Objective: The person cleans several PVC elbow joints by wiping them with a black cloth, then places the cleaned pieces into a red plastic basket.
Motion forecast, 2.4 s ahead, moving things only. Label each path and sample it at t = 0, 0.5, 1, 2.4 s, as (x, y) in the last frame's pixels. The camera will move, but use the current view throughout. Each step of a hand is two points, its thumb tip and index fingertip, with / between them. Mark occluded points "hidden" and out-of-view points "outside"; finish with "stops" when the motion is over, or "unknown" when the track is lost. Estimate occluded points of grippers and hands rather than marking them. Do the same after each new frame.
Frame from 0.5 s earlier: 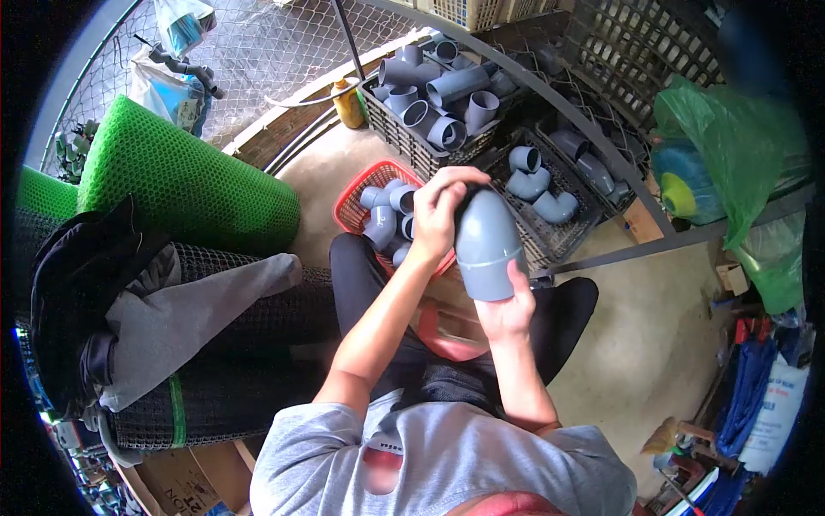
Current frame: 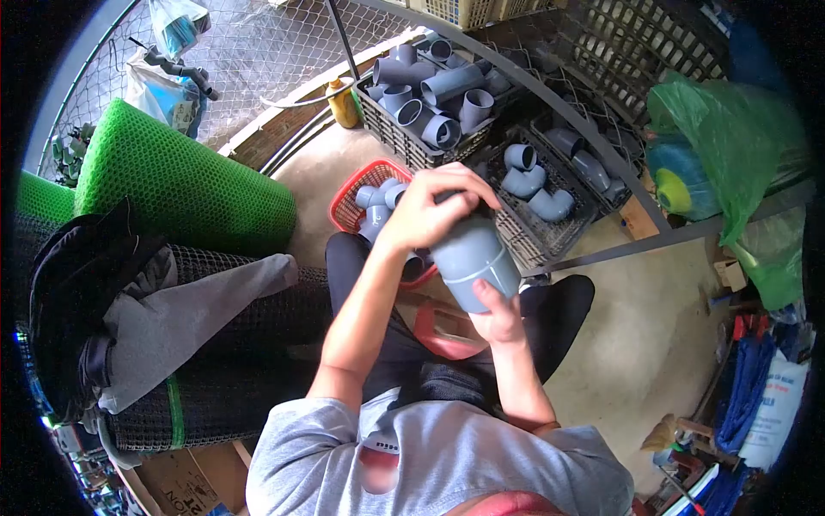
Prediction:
large gray PVC elbow joint: (473, 255) (446, 268) (487, 250) (500, 248)
black cloth: (464, 203) (433, 192) (434, 282) (480, 260)
left hand: (471, 203)/(492, 200) (425, 182)/(452, 176) (466, 297)/(463, 278) (501, 273)/(488, 227)
right hand: (480, 283)/(472, 248) (452, 339)/(448, 321) (533, 241)/(530, 218) (530, 239)/(520, 229)

